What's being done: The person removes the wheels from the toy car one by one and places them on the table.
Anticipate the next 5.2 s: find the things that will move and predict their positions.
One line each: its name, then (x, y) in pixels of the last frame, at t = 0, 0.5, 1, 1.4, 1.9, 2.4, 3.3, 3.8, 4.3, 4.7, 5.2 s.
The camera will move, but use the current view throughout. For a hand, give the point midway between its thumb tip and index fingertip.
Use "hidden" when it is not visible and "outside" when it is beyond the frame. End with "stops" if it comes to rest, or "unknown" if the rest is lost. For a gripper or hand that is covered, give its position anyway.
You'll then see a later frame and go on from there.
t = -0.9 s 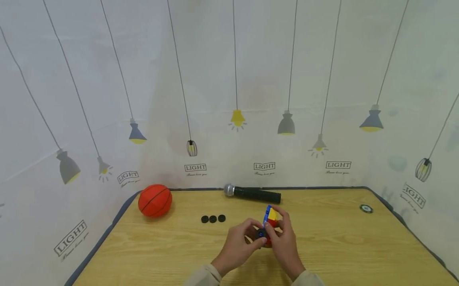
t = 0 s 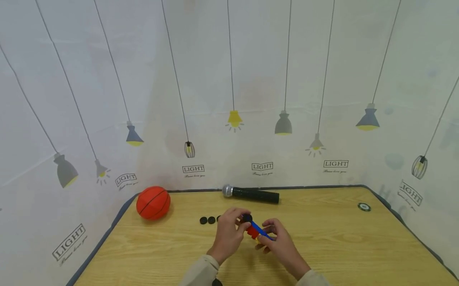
red, yellow and blue toy block car: (258, 231) (258, 242) (264, 237) (263, 237) (263, 235) (264, 238) (270, 232) stops
small black toy wheel: (247, 218) (245, 233) (248, 234) (251, 239) (254, 241) (254, 245) (243, 228) (225, 221) (232, 222) stops
left hand: (251, 214) (252, 229) (254, 231) (258, 231) (262, 235) (262, 244) (248, 225) (229, 218) (236, 219) stops
right hand: (259, 225) (259, 224) (263, 216) (261, 213) (259, 212) (257, 216) (266, 210) stops

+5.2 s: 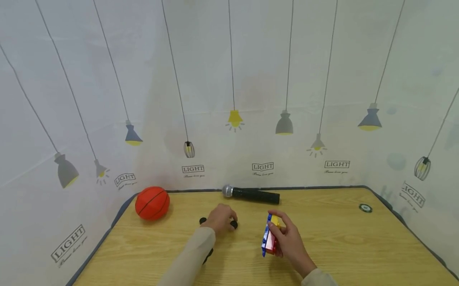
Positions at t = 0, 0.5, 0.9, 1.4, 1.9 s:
small black toy wheel: (234, 224) (228, 217) stops

